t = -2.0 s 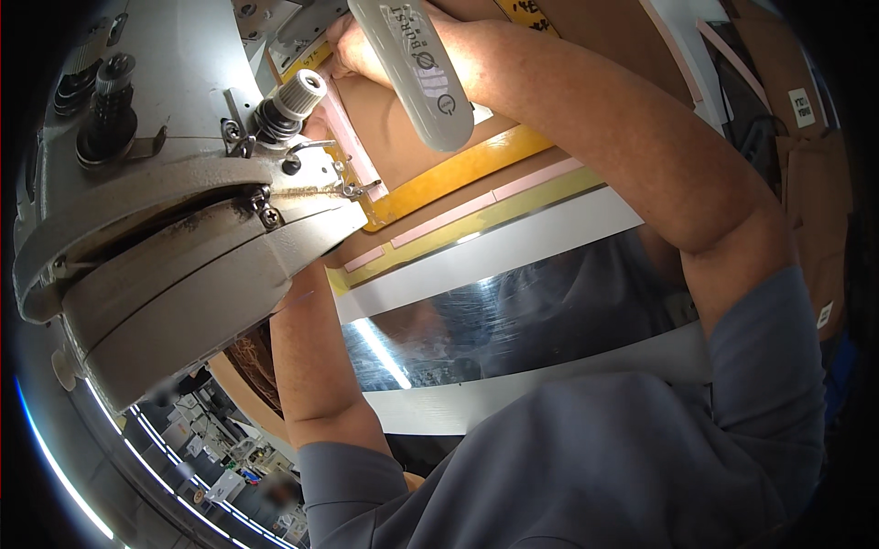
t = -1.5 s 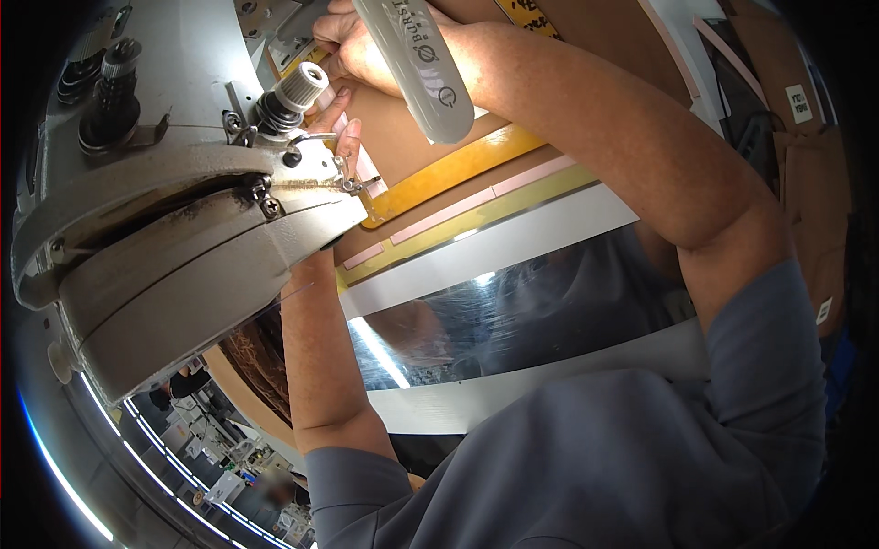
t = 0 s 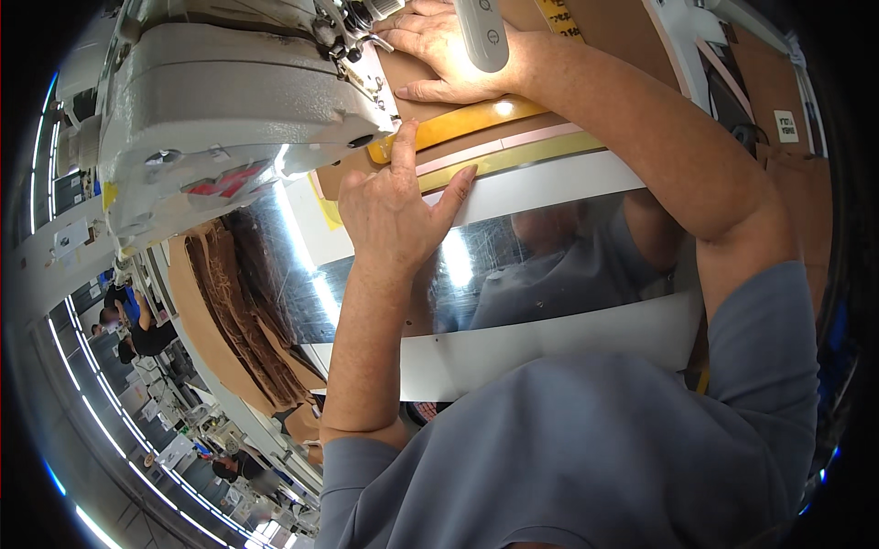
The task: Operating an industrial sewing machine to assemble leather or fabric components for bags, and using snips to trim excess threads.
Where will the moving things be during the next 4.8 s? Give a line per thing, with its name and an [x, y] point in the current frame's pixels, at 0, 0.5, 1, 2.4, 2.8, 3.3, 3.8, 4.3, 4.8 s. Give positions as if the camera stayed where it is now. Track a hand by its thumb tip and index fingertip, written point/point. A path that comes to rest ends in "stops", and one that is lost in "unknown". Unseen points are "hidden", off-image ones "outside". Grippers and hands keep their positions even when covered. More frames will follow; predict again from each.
brown fabric panel with labeled pocket: [453, 75] [455, 73] [457, 72] [463, 101] [469, 118] [476, 136] [487, 156] [487, 158] [494, 135]
yellow sewing template frame: [456, 125] [456, 118] [457, 118] [498, 166] [507, 186] [517, 209] [531, 231] [530, 232] [524, 234]
left hand: [473, 169]/[404, 122] [487, 159]/[422, 114] [483, 161]/[419, 115] [490, 217]/[445, 160] [493, 239]/[454, 181] [495, 264]/[460, 204] [500, 284]/[466, 229] [468, 209]/[453, 166] [462, 176]/[434, 122]
right hand: [407, 85]/[389, 38] [407, 82]/[386, 33] [409, 83]/[387, 32] [417, 99]/[396, 70] [429, 115]/[415, 89] [441, 138]/[417, 111] [441, 161]/[435, 133] [444, 164]/[431, 138] [543, 73]/[556, 61]

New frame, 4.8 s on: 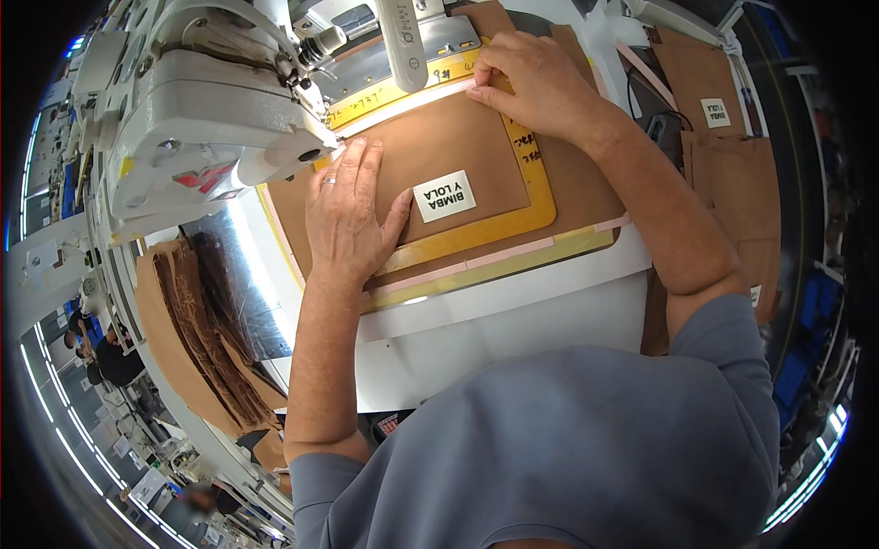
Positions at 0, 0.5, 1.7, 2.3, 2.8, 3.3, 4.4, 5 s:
brown fabric panel with labeled pocket: [429, 151] [428, 149] [433, 150] [414, 154] [404, 155] [391, 158] [360, 173] [347, 178]
yellow sewing template frame: [460, 239] [458, 238] [459, 240] [453, 242] [437, 246] [419, 251] [384, 261] [364, 269]
left hand: [402, 190]/[376, 142] [401, 190]/[374, 143] [445, 177]/[420, 120] [415, 182]/[378, 141] [394, 184]/[364, 146] [376, 191]/[343, 151] [350, 196]/[336, 152] [332, 202]/[318, 160]
right hand: [472, 93]/[484, 81] [473, 86]/[501, 83] [450, 152]/[437, 108] [436, 156]/[429, 116] [424, 163]/[413, 121] [414, 170]/[408, 124] [408, 178]/[399, 131] [389, 187]/[384, 142]

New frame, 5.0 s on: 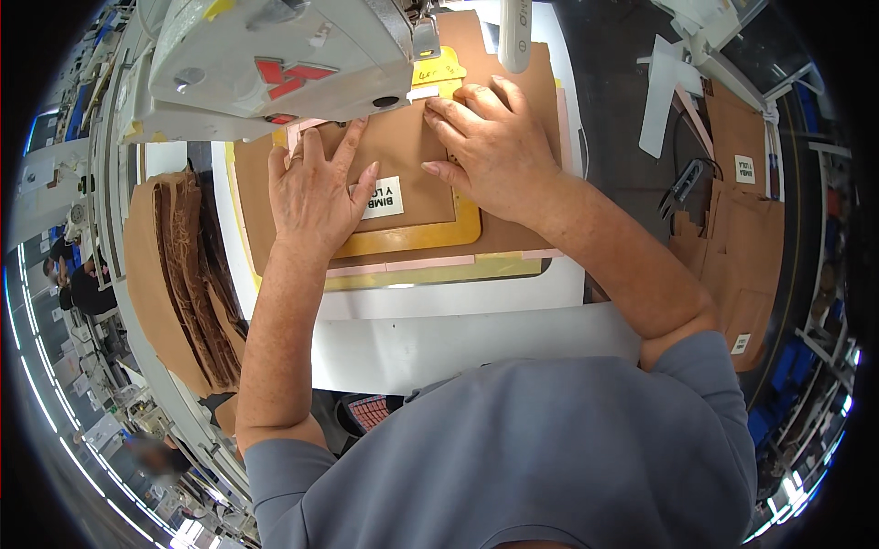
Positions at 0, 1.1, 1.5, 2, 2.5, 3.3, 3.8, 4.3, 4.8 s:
brown fabric panel with labeled pocket: [387, 144] [360, 166] [359, 169] [361, 167] [361, 166] [357, 144] [359, 127] [352, 120] [333, 121]
yellow sewing template frame: [385, 242] [362, 245] [364, 249] [363, 248] [364, 246] [379, 220] [307, 213] [299, 192] [299, 171]
left hand: [364, 166]/[360, 119] [412, 166]/[409, 119] [412, 152]/[411, 119] [413, 147]/[412, 124] [412, 149]/[413, 123] [408, 138]/[411, 118] [405, 140]/[410, 117] [403, 147]/[412, 119] [410, 144]/[412, 117]
right hand: [431, 162]/[437, 117] [445, 216]/[444, 214] [441, 221]/[444, 221] [435, 240]/[436, 225] [435, 243]/[436, 225] [430, 216]/[436, 205] [430, 199]/[427, 175] [430, 170]/[430, 152] [437, 147]/[437, 121]

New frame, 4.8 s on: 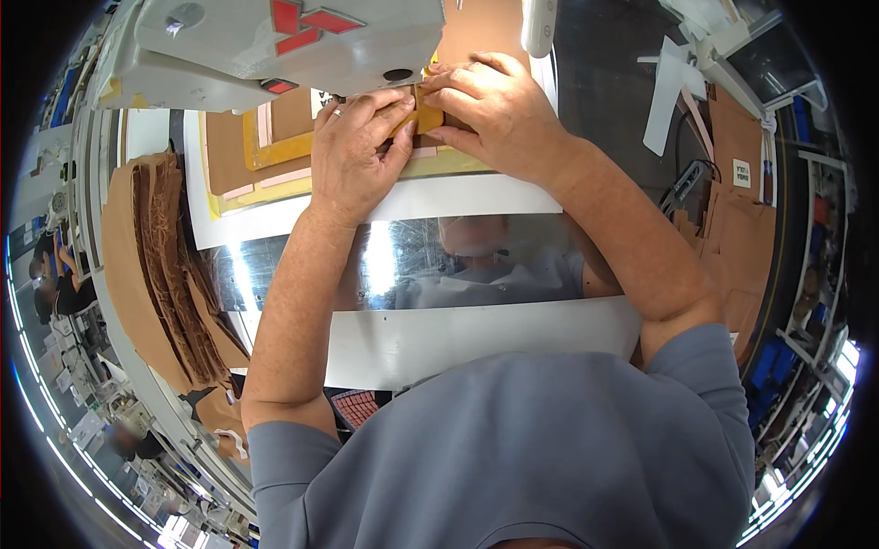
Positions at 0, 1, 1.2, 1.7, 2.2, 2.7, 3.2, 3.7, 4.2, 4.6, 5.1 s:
brown fabric panel with labeled pocket: [330, 99] [458, 30] [465, 26] [454, 63] [441, 32] [479, 33] [491, 38] [543, 100] [567, 238] [537, 244] [546, 258]
yellow sewing template frame: [295, 147] [372, 102] [353, 109] [348, 118] [484, 96] stops
left hand: [410, 127]/[413, 99] [369, 135]/[363, 106] [343, 155]/[331, 125] [279, 181]/[254, 167] [305, 173]/[273, 152] [345, 146]/[309, 120] [354, 129]/[346, 129] [336, 172]/[329, 174] [459, 283]/[492, 251] [433, 305]/[463, 293] [556, 303]/[587, 264]
right hand: [438, 131]/[441, 104] [438, 107]/[431, 78] [440, 105]/[431, 74] [506, 88]/[521, 52] [563, 80]/[589, 50] [590, 88]/[605, 59] [604, 82]/[617, 56] [578, 198]/[600, 168] [616, 331]/[642, 313] [615, 322]/[635, 303] [609, 285]/[625, 261]

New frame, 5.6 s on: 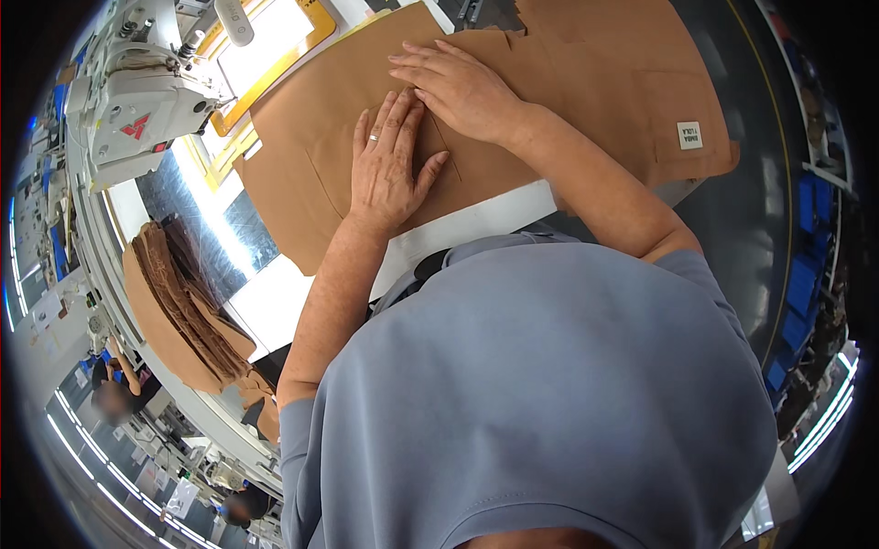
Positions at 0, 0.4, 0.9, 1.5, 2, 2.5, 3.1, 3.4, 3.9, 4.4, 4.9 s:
brown fabric panel with labeled pocket: [382, 140] [380, 138] [382, 141] [385, 137] [383, 138] [382, 136] [379, 136] [359, 152] [340, 171] [344, 172] [329, 180]
left hand: [444, 152]/[420, 99] [453, 168]/[438, 113] [440, 173]/[430, 124] [446, 178]/[442, 129] unknown
right hand: [413, 93]/[397, 70] [410, 80]/[393, 58] [405, 91]/[392, 45] [414, 94]/[392, 37] [412, 88]/[395, 31] [411, 78]/[399, 24] [435, 126]/[420, 84] [434, 138]/[420, 93] [428, 167]/[410, 126] [484, 17]/[462, 1] [472, 1]/outside

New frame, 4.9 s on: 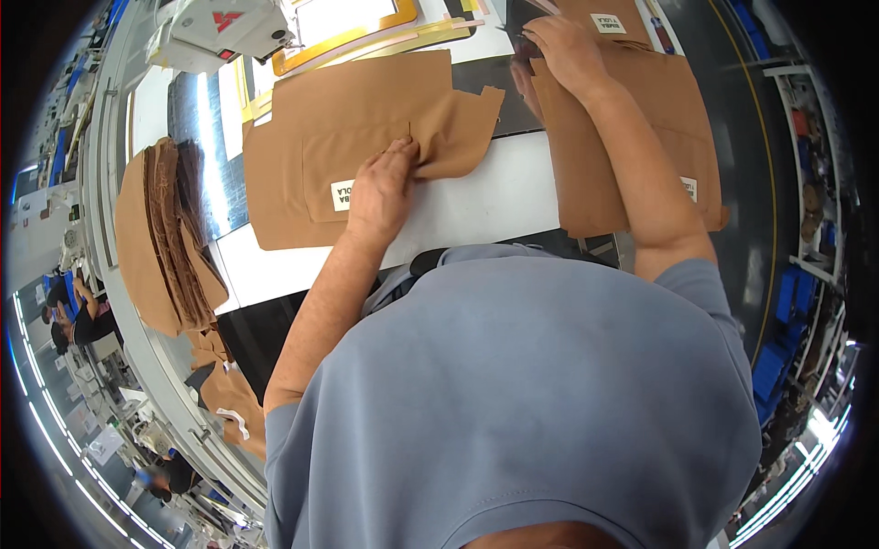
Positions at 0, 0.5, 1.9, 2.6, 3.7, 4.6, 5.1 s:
brown fabric panel with labeled pocket: [360, 148] [326, 154] [320, 157] [314, 163] [329, 175] stops
dark thread snips: [526, 48] [411, 140] [346, 136] [322, 165] [333, 191] [340, 185] [341, 183]
left hand: [401, 173]/[407, 144] [314, 148]/[337, 137] [352, 151]/[351, 144] [326, 164]/[331, 153] [331, 178]/[336, 164] [333, 179]/[340, 164] [337, 178]/[343, 163]
right hand: [531, 35]/[528, 31] [418, 146]/[423, 126] [375, 149]/[377, 129] [366, 176]/[361, 147] [374, 190]/[370, 161] [378, 188]/[375, 160] [379, 187]/[379, 158]

